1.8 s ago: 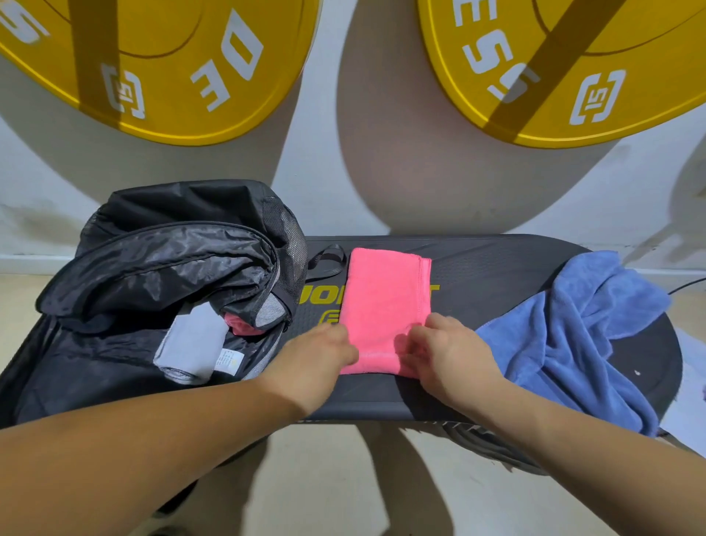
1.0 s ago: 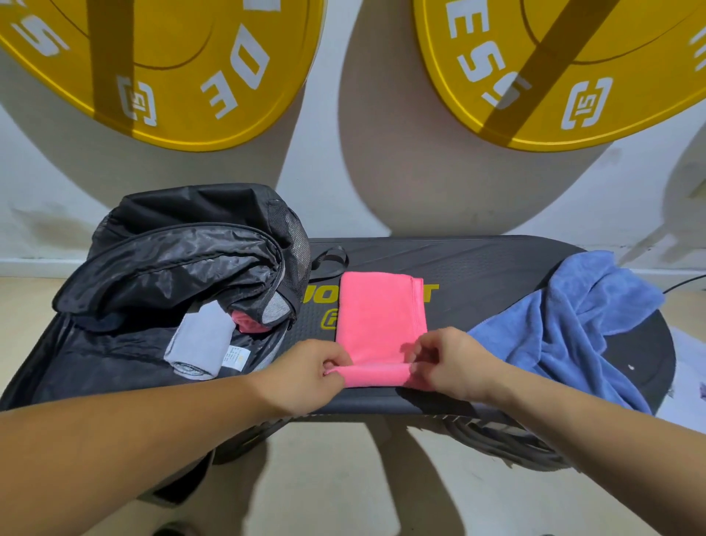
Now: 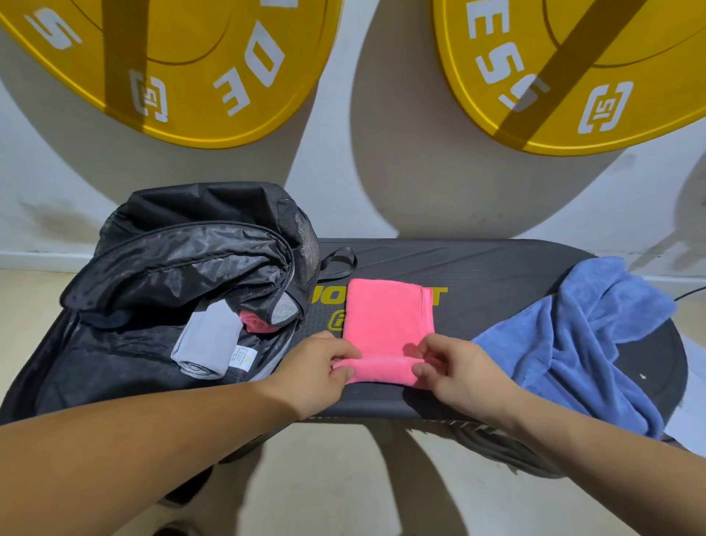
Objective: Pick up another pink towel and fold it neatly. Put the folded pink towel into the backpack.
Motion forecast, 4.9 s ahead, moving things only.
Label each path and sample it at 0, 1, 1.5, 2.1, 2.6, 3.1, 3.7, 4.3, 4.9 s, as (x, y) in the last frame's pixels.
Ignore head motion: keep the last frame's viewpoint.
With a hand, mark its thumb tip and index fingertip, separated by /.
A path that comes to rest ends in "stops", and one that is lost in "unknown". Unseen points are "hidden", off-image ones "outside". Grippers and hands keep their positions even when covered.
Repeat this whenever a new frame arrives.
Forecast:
bright pink towel: (387, 333) (391, 348) (392, 343) (390, 346) (379, 349) (380, 352) (378, 371) (379, 358) (187, 376)
left hand: (349, 369)/(360, 359) (346, 368)/(360, 358) (349, 384)/(366, 364) (358, 362)/(368, 356) (352, 356)/(367, 342) (348, 356)/(359, 356) (360, 390)/(359, 351) (363, 388)/(389, 341) (176, 420)/(191, 356)
right hand: (417, 364)/(423, 364) (421, 367)/(419, 366) (411, 388)/(425, 376) (418, 342)/(425, 341) (415, 359)/(405, 334) (410, 345)/(399, 335) (406, 384)/(408, 357) (407, 379)/(409, 346) (215, 360)/(214, 338)

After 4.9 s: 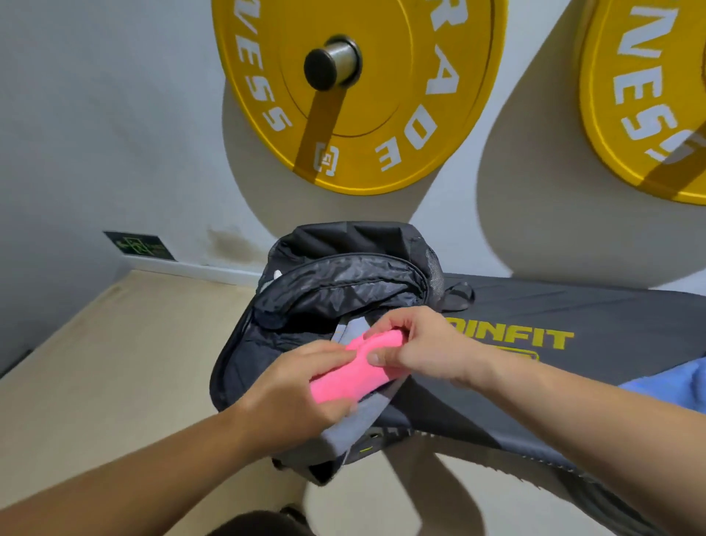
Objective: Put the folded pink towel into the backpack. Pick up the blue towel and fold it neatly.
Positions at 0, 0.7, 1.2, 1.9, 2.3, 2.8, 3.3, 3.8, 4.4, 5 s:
bright pink towel: (357, 370) (304, 360) (294, 351) (330, 331) stops
blue towel: (675, 387) (675, 387) (675, 387) (675, 387) (675, 387) (675, 387) outside outside (580, 411) (645, 320)
black and gray backpack: (331, 332) (331, 334) (331, 335) (330, 337) (322, 318) stops
left hand: (347, 404)/(358, 356) (294, 373)/(310, 357) (287, 354)/(296, 348) (320, 340)/(315, 323) (484, 329)/(490, 338) (571, 395)/(575, 394) (526, 386)/(530, 373) (510, 390)/(517, 367) (550, 412)/(554, 393) (584, 432)/(582, 436)
right hand: (372, 362)/(371, 345) (364, 316)/(357, 297) (373, 316)/(371, 299) (368, 309)/(376, 299) (515, 312)/(519, 297) (623, 434)/(659, 436) (587, 408)/(612, 406) (587, 390)/(606, 402) (559, 307)/(560, 318) outside

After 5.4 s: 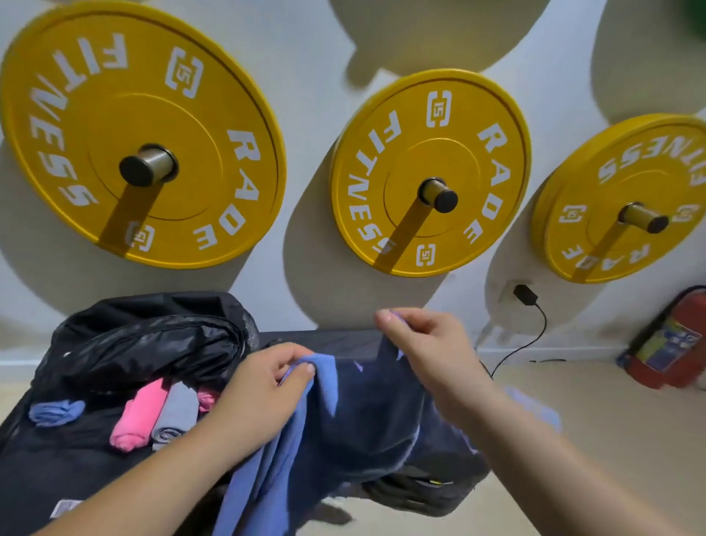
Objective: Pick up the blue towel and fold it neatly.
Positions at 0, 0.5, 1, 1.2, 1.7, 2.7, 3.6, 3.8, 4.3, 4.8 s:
blue towel: (342, 425) (347, 444) (333, 430) (342, 441) (321, 439) (320, 467) (308, 444) (315, 412) (325, 399) (342, 370)
left hand: (306, 365)/(319, 372) (311, 445)/(289, 440) (288, 355)/(263, 383) (314, 377)/(293, 402) (328, 368)/(325, 377) (334, 377)/(340, 395) (283, 321)/(292, 329) (271, 321)/(280, 331) (254, 337)/(254, 352) (265, 311)/(271, 314)
right hand: (383, 313)/(386, 340) (366, 356)/(355, 367) (417, 367)/(423, 370) (387, 356)/(387, 362) (350, 371)/(340, 375) (346, 382)/(328, 384) (363, 418)/(370, 412) (390, 412)/(390, 416) (419, 345)/(401, 354) (429, 305)/(426, 304)

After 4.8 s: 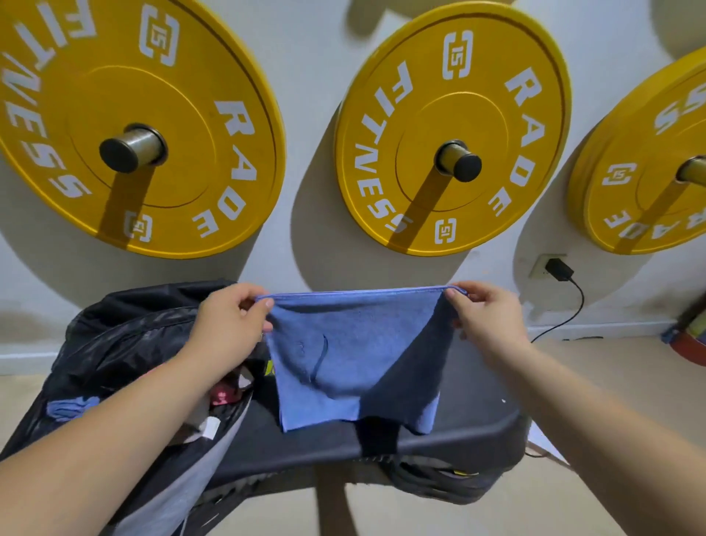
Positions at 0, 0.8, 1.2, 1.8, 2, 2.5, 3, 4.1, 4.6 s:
blue towel: (359, 356) (357, 398) (362, 414) (361, 410) (362, 410) (362, 369) (363, 375) (344, 372) (344, 371)
left hand: (266, 302)/(272, 305) (274, 431)/(276, 439) (279, 394)/(276, 404) (308, 389)/(302, 364) (307, 392)/(296, 383) (324, 308)/(323, 289) (351, 392)/(332, 360) (319, 416)/(318, 420) (309, 442)/(320, 442)
right hand: (450, 288)/(446, 288) (441, 426)/(446, 437) (438, 394)/(446, 404) (410, 376)/(418, 373) (405, 379)/(417, 377) (409, 394)/(417, 390) (409, 395)/(414, 389) (369, 414)/(372, 410) (376, 410)/(374, 408)

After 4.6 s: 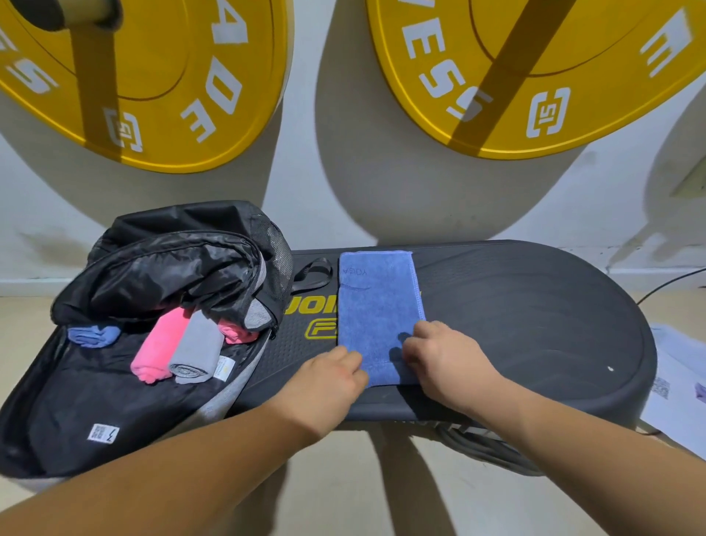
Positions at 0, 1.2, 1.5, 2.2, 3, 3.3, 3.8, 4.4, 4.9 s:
blue towel: (379, 317) (374, 327) (374, 324) (371, 326) (378, 347) (375, 347) (379, 358) (379, 360) (382, 365)
left hand: (332, 399)/(345, 401) (350, 400)/(347, 397) (340, 375)/(354, 363) (343, 384)/(349, 378) (342, 345)/(334, 344) (350, 394)/(356, 364) (341, 352)/(346, 350) (351, 353)/(341, 321) (360, 372)/(385, 338)
right hand: (421, 368)/(418, 365) (416, 371)/(412, 371) (405, 377)/(393, 353) (419, 373)/(414, 366) (407, 345)/(418, 353) (391, 361)/(410, 355) (399, 346)/(414, 343) (388, 339)/(390, 336) (388, 353)/(394, 344)

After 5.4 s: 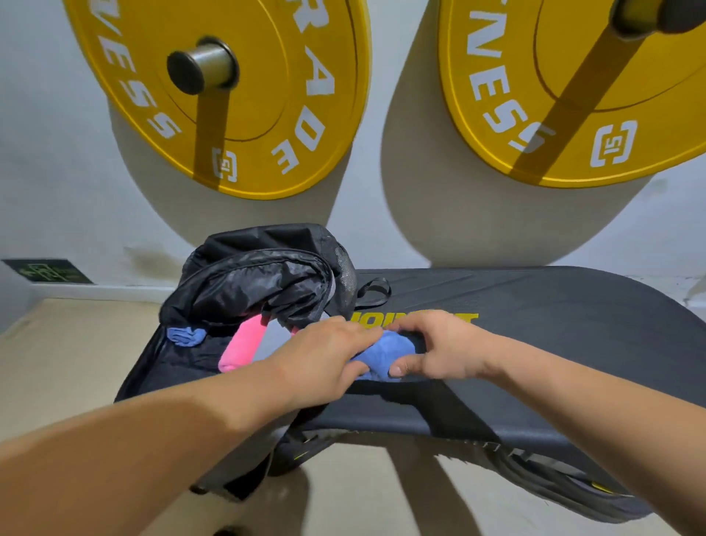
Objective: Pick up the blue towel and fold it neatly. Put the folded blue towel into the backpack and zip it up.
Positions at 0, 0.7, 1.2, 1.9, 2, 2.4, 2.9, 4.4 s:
bright pink towel: (243, 344) (243, 344) (243, 344) (233, 335) (235, 329) (247, 303) (239, 319) (239, 319)
blue towel: (383, 355) (167, 360) (192, 339) (203, 342) (203, 342) (203, 342) (203, 342) (216, 325)
black and gray backpack: (243, 332) (244, 344) (233, 338) (230, 341) (226, 339) (226, 335) (223, 333) (234, 341)
rolled gray towel: (274, 339) (274, 339) (274, 339) (276, 323) (277, 319) (282, 325) hidden (268, 310)
left hand: (363, 362)/(379, 335) (157, 372)/(140, 383) (185, 344)/(158, 358) (285, 358)/(293, 324) (278, 351)/(290, 327) (283, 324)/(285, 310) (292, 316)/(297, 311) (226, 340)/(222, 324)
right hand: (392, 370)/(385, 340) (273, 317)/(263, 290) (249, 258)/(254, 264) (297, 309)/(313, 301) (297, 295)/(310, 294) (295, 280)/(306, 283) (297, 275)/(309, 278) (284, 297)/(283, 278)

